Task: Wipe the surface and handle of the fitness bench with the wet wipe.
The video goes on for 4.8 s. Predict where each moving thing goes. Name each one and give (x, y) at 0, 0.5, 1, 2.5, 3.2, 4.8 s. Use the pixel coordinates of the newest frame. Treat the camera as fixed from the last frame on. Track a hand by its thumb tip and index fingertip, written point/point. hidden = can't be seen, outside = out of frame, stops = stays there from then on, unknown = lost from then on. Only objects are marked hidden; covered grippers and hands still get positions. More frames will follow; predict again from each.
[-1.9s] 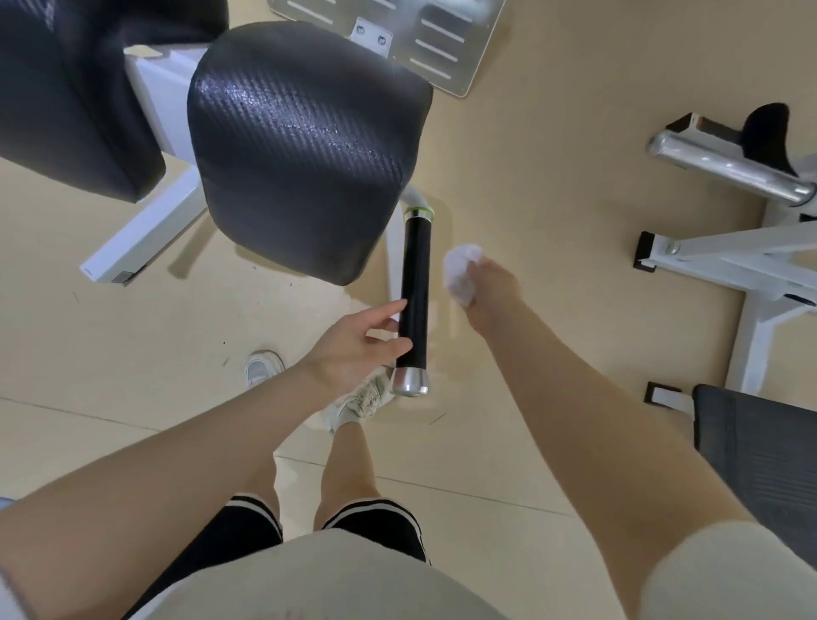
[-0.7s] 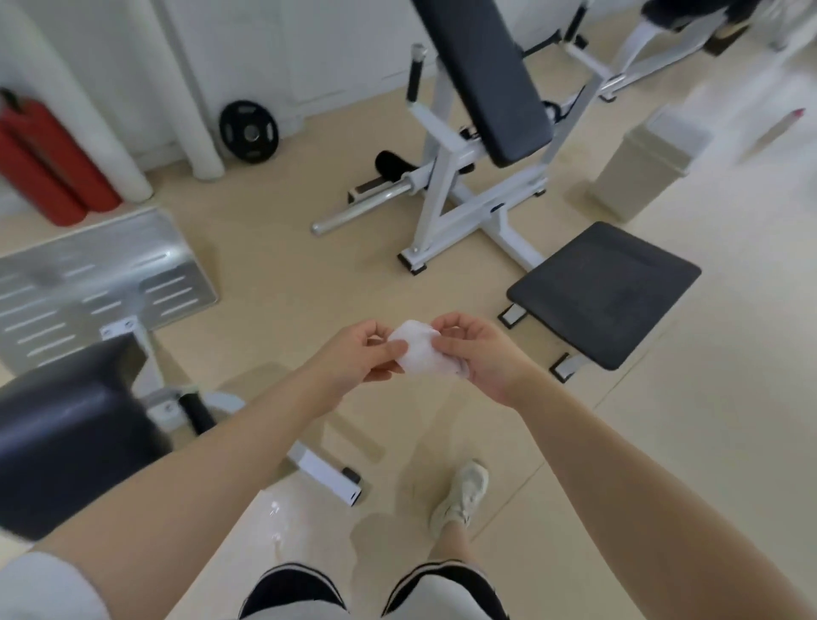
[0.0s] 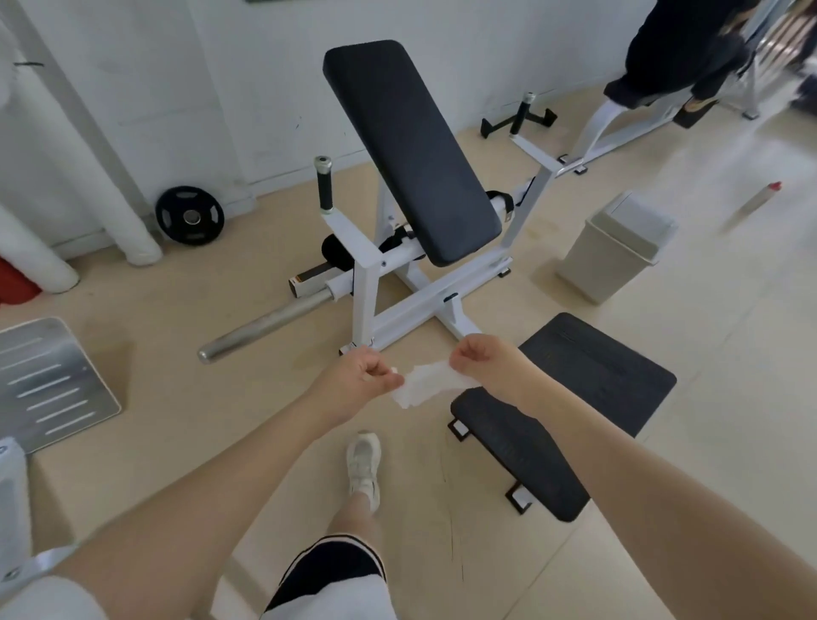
white wet wipe: (429, 382) (441, 179) (455, 106) (336, 58) (334, 58) (355, 50)
left hand: (403, 376)/(388, 388) (429, 172)/(436, 177) (453, 100)/(457, 101) (373, 126)/(345, 84) (382, 132)/(346, 96) (354, 96)/(347, 83)
right hand: (450, 357)/(451, 366) (458, 166)/(455, 157) (459, 96)/(454, 93) (339, 55)/(334, 58) (342, 56)/(336, 61) (356, 50)/(358, 55)

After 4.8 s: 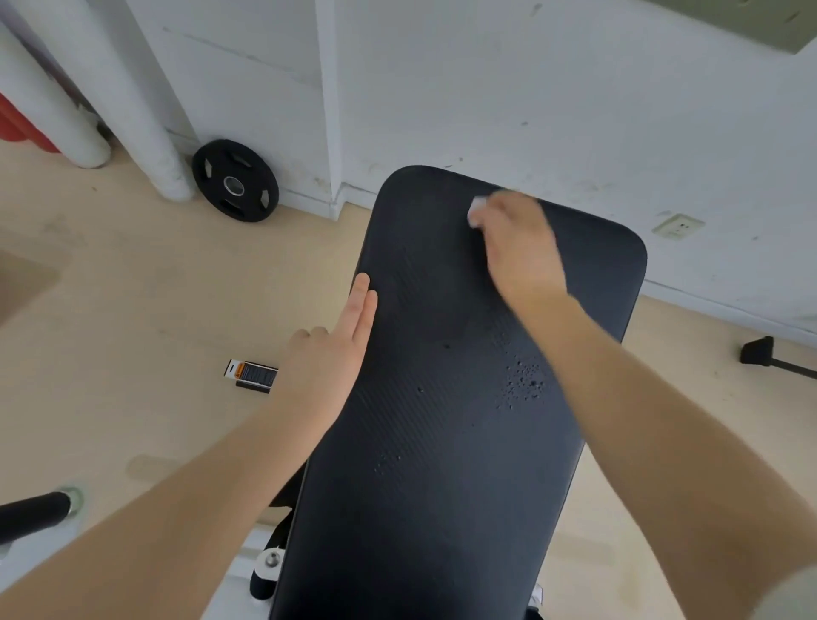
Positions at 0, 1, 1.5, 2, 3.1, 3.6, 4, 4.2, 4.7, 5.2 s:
white wet wipe: (476, 208) (461, 360) (497, 328) (531, 267) (613, 226) (600, 296) (565, 403) (546, 470) (527, 494) (504, 419)
left hand: (316, 345)/(370, 278) (390, 388)/(372, 285) (394, 393)/(372, 284) (398, 397)/(372, 285) (468, 424)/(439, 329) (466, 423)/(439, 328) (465, 424)/(440, 327) (464, 427)/(440, 328) (464, 433)/(443, 349) (399, 499)/(369, 393)
right hand: (480, 211)/(478, 224) (463, 372)/(452, 359) (513, 347)/(500, 340) (547, 281)/(538, 280) (643, 231)/(620, 227) (620, 303)/(599, 299) (587, 408)/(562, 403) (568, 474)/(543, 472) (547, 511)/(527, 512) (524, 432)/(510, 434)

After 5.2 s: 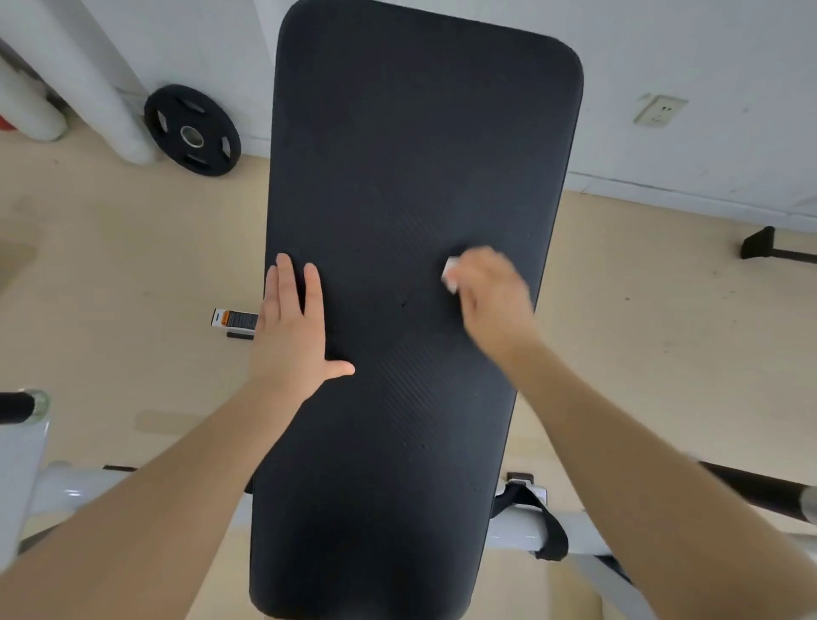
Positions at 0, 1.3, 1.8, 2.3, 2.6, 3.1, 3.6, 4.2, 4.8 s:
white wet wipe: (451, 272) (361, 335) (357, 247) (330, 214) (319, 244) (281, 305) (268, 358) (291, 336) (314, 374)
left hand: (356, 366)/(308, 261) (311, 376)/(301, 263) (312, 374)/(272, 264) (304, 405)/(274, 284) (313, 366)/(268, 260) (284, 380)/(227, 276) (278, 386)/(221, 292) (282, 446)/(261, 338) (289, 408)/(254, 327)
right hand: (472, 282)/(458, 287) (373, 346)/(364, 348) (378, 256)/(368, 264) (345, 219)/(344, 233) (340, 255)/(325, 261) (302, 317)/(282, 314) (301, 389)/(272, 374) (314, 352)/(294, 342) (329, 391)/(317, 385)

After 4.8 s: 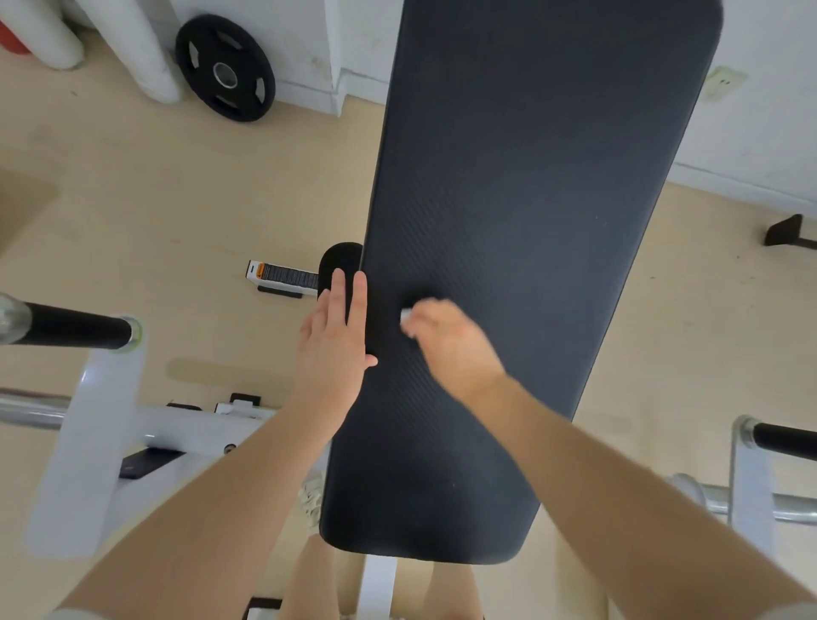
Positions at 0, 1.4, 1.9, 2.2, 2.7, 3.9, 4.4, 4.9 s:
white wet wipe: (407, 318) (428, 369) (457, 363) (539, 223) (499, 331) (549, 341) (595, 277) (605, 230)
left hand: (378, 351)/(354, 267) (413, 369)/(399, 275) (422, 378)/(400, 281) (450, 367)/(443, 272) (449, 362)/(448, 271) (502, 333)/(544, 256) (504, 329)/(545, 259) (488, 351)/(521, 270)
right hand: (421, 336)/(410, 329) (437, 389)/(427, 374) (477, 371)/(454, 362) (559, 236)/(540, 231) (507, 336)/(500, 342) (566, 375)/(554, 355) (620, 283)/(594, 276) (622, 241)/(607, 237)

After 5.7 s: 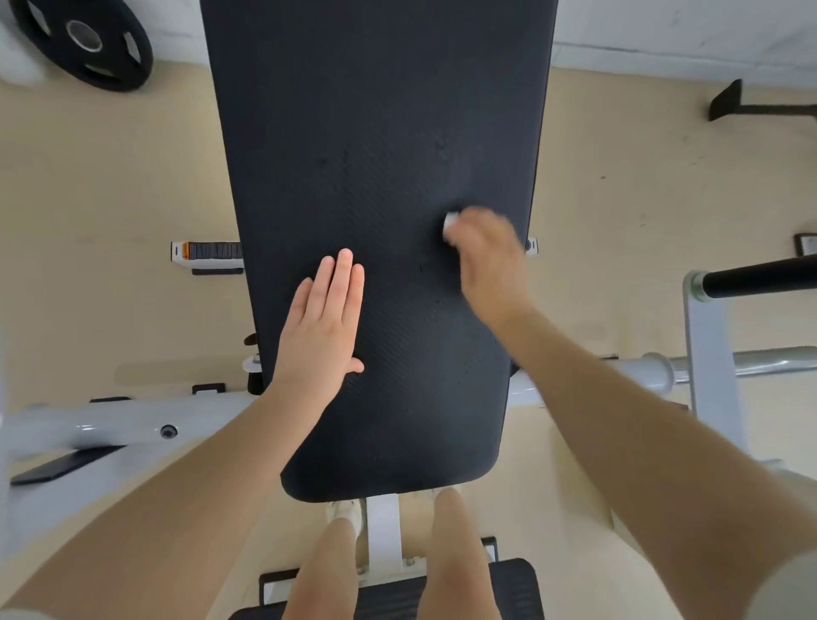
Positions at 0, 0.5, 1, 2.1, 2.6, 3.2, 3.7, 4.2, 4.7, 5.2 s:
white wet wipe: (451, 225) (437, 138) (416, 232) (313, 335) (270, 330) (308, 310) (346, 197) (395, 215) (429, 326) (443, 380)
left hand: (351, 383)/(345, 272) (349, 387)/(344, 275) (352, 372)/(344, 273) (228, 324)/(252, 289) (191, 315)/(239, 300) (292, 348)/(255, 298) (339, 358)/(249, 303) (340, 366)/(287, 285) (391, 402)/(360, 316) (396, 410)/(374, 322)
right hand: (466, 242)/(450, 236) (458, 145)/(436, 142) (440, 228)/(417, 236) (343, 346)/(315, 342) (297, 344)/(277, 340) (331, 313)/(311, 309) (369, 205)/(346, 200) (413, 223)/(397, 214) (445, 330)/(426, 327) (469, 391)/(447, 391)

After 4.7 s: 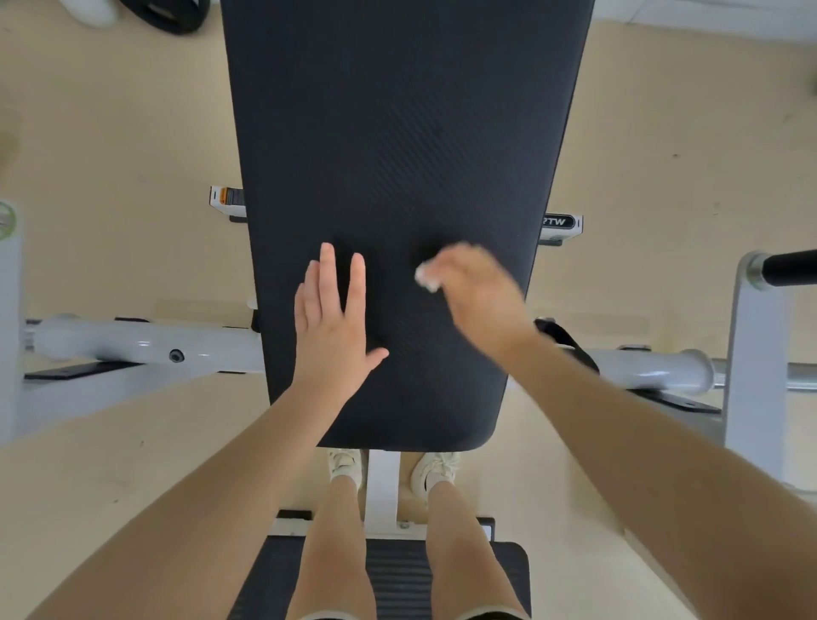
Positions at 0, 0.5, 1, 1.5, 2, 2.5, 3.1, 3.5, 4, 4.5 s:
white wet wipe: (426, 276) (439, 339) (496, 242) (492, 261) (443, 436) (409, 431) (366, 409) (386, 258) (348, 427) (307, 426)
left hand: (383, 355)/(356, 258) (389, 364)/(373, 269) (390, 359)/(377, 266) (391, 369)/(402, 300) (366, 413)/(374, 345) (337, 424)/(297, 357) (320, 427)/(300, 354) (300, 414)/(300, 352) (297, 415)/(275, 356) (296, 419)/(262, 349)
right hand: (443, 283)/(424, 278) (464, 354)/(443, 352) (522, 252)/(498, 240) (513, 263)/(494, 255) (458, 429)/(440, 431) (427, 438)/(411, 431) (383, 413)/(366, 409) (398, 269)/(381, 253) (360, 427)/(347, 425) (318, 428)/(302, 429)

